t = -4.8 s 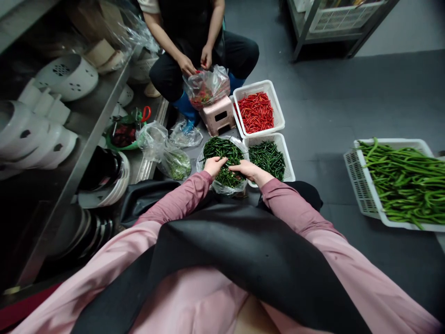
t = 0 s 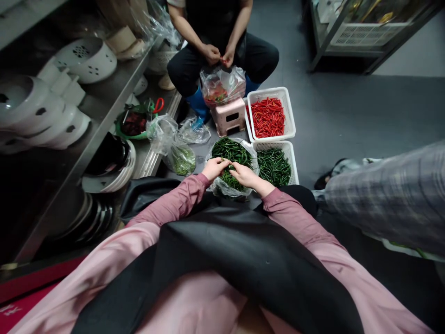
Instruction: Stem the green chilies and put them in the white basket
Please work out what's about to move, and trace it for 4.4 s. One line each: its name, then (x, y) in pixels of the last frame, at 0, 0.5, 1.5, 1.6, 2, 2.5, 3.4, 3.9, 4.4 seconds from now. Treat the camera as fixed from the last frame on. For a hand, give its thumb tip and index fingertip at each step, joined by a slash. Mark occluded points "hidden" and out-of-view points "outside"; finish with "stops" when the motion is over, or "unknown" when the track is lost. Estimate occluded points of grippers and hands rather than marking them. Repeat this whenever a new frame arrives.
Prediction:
small bunch of green chilies: (231, 166) (233, 168) (241, 170) (242, 166) (235, 166) (250, 165) (275, 164) (281, 168) (251, 170)
left hand: (230, 160)/(230, 164) (234, 161)/(229, 167) (232, 165)/(227, 170) (229, 162)/(224, 169) (237, 154)/(234, 163) (226, 168)/(227, 163) (231, 175)/(229, 168) (247, 180)/(247, 183) (249, 164)/(248, 169)
right hand: (230, 171)/(227, 166) (231, 171)/(232, 175) (238, 169)/(238, 172) (240, 165)/(239, 168) (229, 171)/(228, 171) (244, 160)/(249, 162) (276, 155)/(276, 159) (283, 156)/(283, 160) (249, 177)/(252, 179)

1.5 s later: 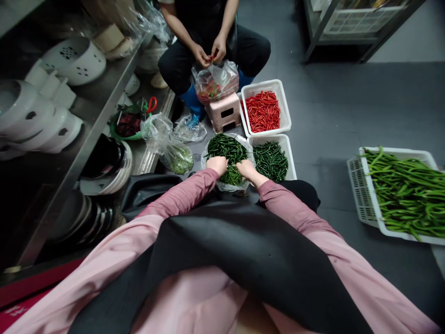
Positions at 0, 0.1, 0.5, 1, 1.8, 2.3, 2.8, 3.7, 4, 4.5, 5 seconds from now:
small bunch of green chilies: (238, 165) (239, 161) (231, 161) (246, 159) (270, 157) (276, 161) (247, 165) (278, 160) (275, 161) (263, 155) (237, 160)
left hand: (228, 161)/(224, 166) (226, 158)/(221, 166) (232, 150)/(231, 159) (223, 164)/(224, 159) (228, 170)/(225, 164) (244, 175)/(244, 179) (245, 158)/(244, 163) (245, 167)/(248, 164) (247, 169)/(247, 170) (241, 159)/(239, 159) (231, 152)/(230, 157)
right hand: (234, 164)/(235, 167) (236, 160)/(235, 163) (225, 167)/(224, 166) (240, 155)/(244, 157) (271, 148)/(272, 152) (278, 149)/(278, 153) (245, 172)/(249, 173) (278, 149)/(280, 151) (272, 149)/(276, 152) (258, 152)/(261, 154) (233, 164)/(236, 164)

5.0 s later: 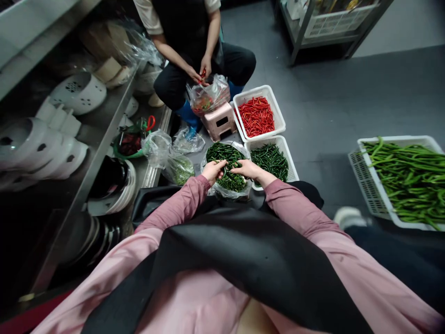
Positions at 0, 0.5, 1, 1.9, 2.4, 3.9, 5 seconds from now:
small bunch of green chilies: (234, 166) (236, 165) (234, 166) (231, 171) (262, 161) (239, 163) (238, 165)
left hand: (227, 159)/(227, 164) (229, 158)/(232, 166) (230, 160)/(229, 166) (225, 157)/(229, 163) (235, 178)/(238, 179) (236, 161)/(236, 163) (233, 170)/(233, 166)
right hand: (230, 171)/(233, 170) (232, 169)/(234, 167) (233, 172)/(232, 170) (228, 174)/(227, 173) (257, 152)/(257, 153) (233, 166)/(235, 165) (235, 172)/(235, 170)

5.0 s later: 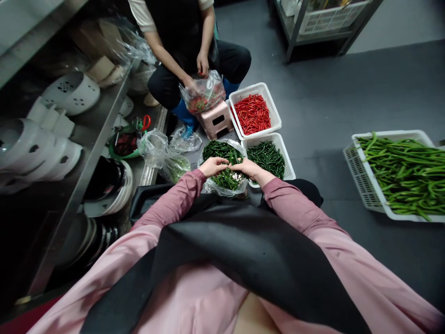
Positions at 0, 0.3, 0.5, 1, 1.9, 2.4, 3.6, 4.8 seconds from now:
small bunch of green chilies: (234, 162) (234, 162) (235, 161) (238, 159) (249, 154) (250, 155) hidden hidden
left hand: (230, 167)/(230, 164) (232, 163)/(229, 159) (232, 159)/(230, 162) (233, 171)/(230, 175) (227, 179)/(232, 177) (231, 179)/(234, 175) (225, 166)/(226, 165) (243, 165)/(241, 164)
right hand: (231, 169)/(232, 167) (227, 171)/(228, 165) (229, 166)/(231, 161) (231, 161)/(234, 160) (241, 160)/(241, 157) (242, 161)/(242, 157) (239, 171)/(238, 168) (254, 156)/(251, 157)

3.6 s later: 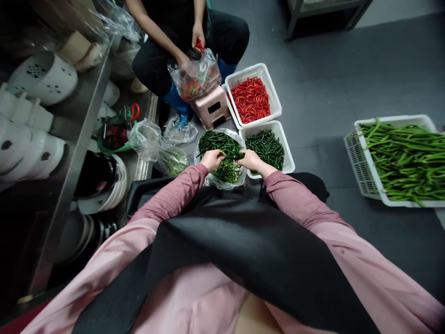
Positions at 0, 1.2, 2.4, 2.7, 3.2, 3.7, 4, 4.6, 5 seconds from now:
few dark green chilies: hidden hidden (204, 150) (199, 147) (221, 153) (223, 149) (229, 150) (234, 151) (238, 154)
left hand: (223, 158)/(224, 157) (242, 156)/(239, 155) (207, 142)/(206, 144) (199, 136)/(199, 138) (221, 146)/(218, 147) (218, 144)/(214, 142) (223, 151)/(222, 147) (219, 147)/(217, 147) (216, 145)/(215, 146)
right hand: (237, 162)/(237, 160) (254, 147)/(250, 147) (233, 154)/(231, 155) (238, 174)/(225, 163) (223, 159)/(219, 148) (227, 153)/(227, 153) (228, 150)/(230, 152) (229, 153)/(230, 151) (235, 145)/(237, 146)

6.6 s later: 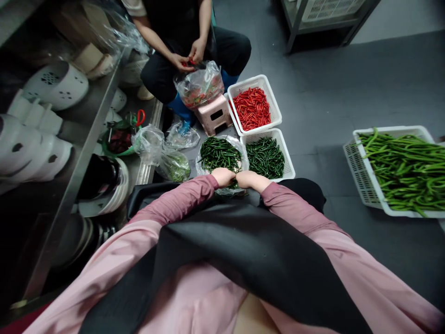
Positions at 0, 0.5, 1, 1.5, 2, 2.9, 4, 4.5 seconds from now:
handful of green chilies with stems: hidden hidden hidden (219, 150) (221, 144) (219, 144) (209, 142) (206, 144)
left hand: (230, 181)/(230, 180) (228, 157)/(232, 152) (235, 160)/(237, 160) (223, 154)/(225, 147) (225, 152)/(228, 146) (229, 148)/(225, 152) (220, 138)/(219, 145) (216, 139)/(215, 145)
right hand: (237, 183)/(236, 183) (239, 177)/(238, 174) (240, 177)/(240, 176) (239, 158)/(240, 158) (227, 157)/(229, 154) (229, 159)/(230, 154) (229, 160)/(232, 162) (228, 164)/(232, 163)

